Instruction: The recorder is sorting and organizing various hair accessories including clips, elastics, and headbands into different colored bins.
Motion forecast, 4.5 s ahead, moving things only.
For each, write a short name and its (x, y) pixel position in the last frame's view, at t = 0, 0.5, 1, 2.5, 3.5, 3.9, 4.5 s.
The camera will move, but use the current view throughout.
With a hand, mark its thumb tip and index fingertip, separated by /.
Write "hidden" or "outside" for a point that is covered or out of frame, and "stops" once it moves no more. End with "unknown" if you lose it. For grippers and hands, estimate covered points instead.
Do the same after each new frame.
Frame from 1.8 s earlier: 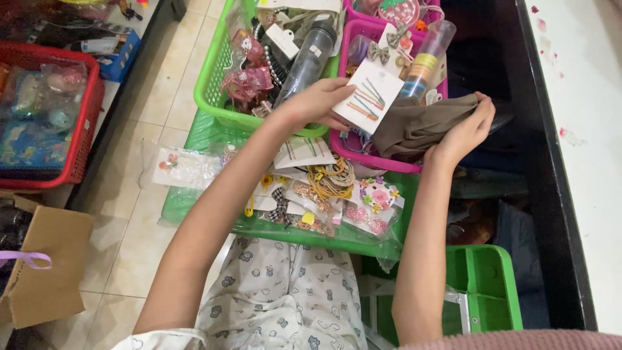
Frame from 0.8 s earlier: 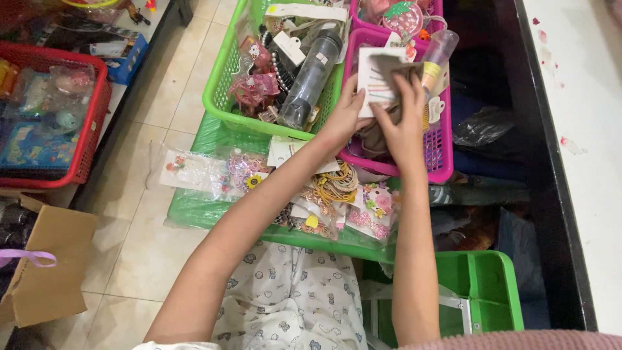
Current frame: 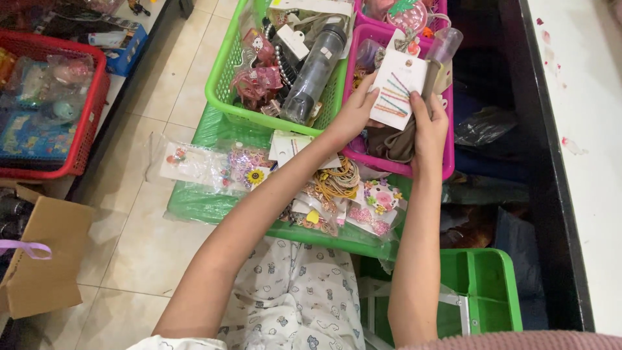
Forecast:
white card of colorful hairpins: (398, 88) (395, 87) (399, 88) (397, 87) (390, 93) (395, 88) (385, 80)
gray-brown cloth: (400, 134) (398, 133) (399, 133) (397, 131) (395, 134) (414, 119) (410, 105)
left hand: (377, 90)/(382, 73) (376, 88)/(382, 72) (379, 90)/(382, 70) (384, 78)/(390, 79) (373, 79)/(380, 87) (380, 78)/(387, 80) (373, 77)/(380, 69)
right hand: (415, 93)/(414, 81) (411, 95)/(407, 87) (416, 93)/(410, 88) (409, 94)/(408, 79) (404, 95)/(400, 84) (427, 93)/(417, 87) (400, 97)/(409, 69)

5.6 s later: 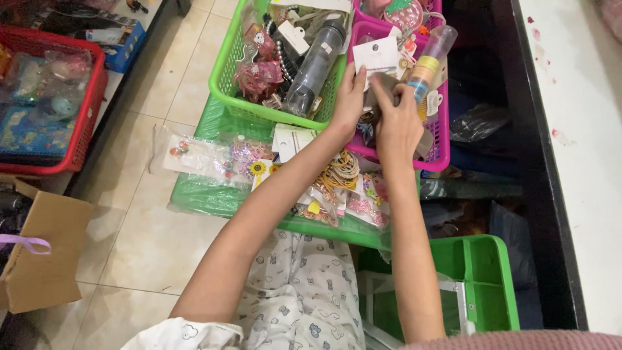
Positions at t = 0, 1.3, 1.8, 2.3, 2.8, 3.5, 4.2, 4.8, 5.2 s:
white card of colorful hairpins: (377, 64) (365, 64) (370, 87) (371, 105) (382, 96) (362, 85) (371, 88) (379, 89) (382, 90)
gray-brown cloth: (389, 102) (374, 114) (374, 103) (379, 100) (407, 129) (399, 109) (362, 93) (402, 109) (380, 80)
left hand: (363, 69)/(369, 65) (348, 60)/(357, 52) (369, 80)/(364, 63) (372, 80)/(377, 73) (363, 77)/(370, 82) (341, 55)/(379, 64) (354, 60)/(384, 70) (372, 64)/(383, 63) (382, 86)/(387, 73)
right hand: (386, 106)/(373, 78) (381, 117)/(366, 98) (378, 91)/(381, 71) (382, 100)/(379, 70) (433, 102)/(420, 98) (432, 73)/(423, 68) (368, 63)/(371, 46) (436, 86)/(443, 76) (382, 89)/(380, 67)

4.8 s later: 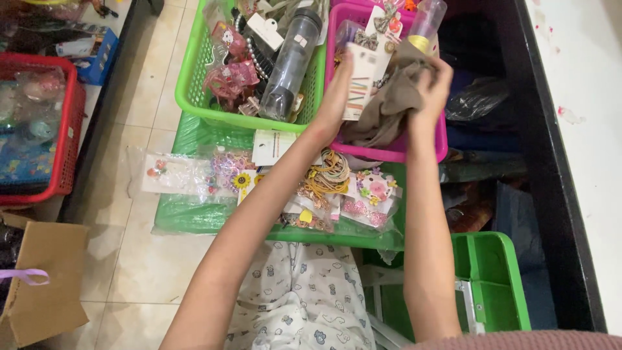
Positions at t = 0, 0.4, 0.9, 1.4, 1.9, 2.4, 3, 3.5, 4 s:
white card of colorful hairpins: (363, 81) (365, 81) (367, 82) (341, 83) (342, 68) (340, 70) (339, 70) (347, 70) (348, 73)
gray-brown cloth: (391, 97) (360, 73) (389, 87) (357, 86) (358, 98) (357, 100) (371, 102) (359, 92) (360, 97)
left hand: (350, 55)/(364, 51) (365, 76)/(371, 60) (367, 64)/(382, 48) (327, 52)/(341, 40) (317, 48)/(346, 43) (313, 48)/(344, 40) (313, 48)/(343, 41) (326, 47)/(351, 42) (329, 47)/(352, 34)
right hand: (425, 70)/(432, 57) (363, 82)/(358, 59) (415, 69)/(425, 50) (345, 97)/(355, 56) (377, 86)/(374, 60) (360, 91)/(357, 82) (387, 81)/(383, 67) (352, 84)/(355, 64) (358, 87)/(362, 70)

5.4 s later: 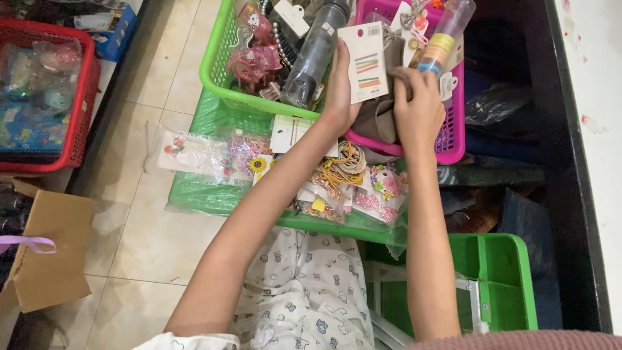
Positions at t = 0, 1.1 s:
right hand: (396, 81)/(395, 71) (385, 90)/(382, 79)

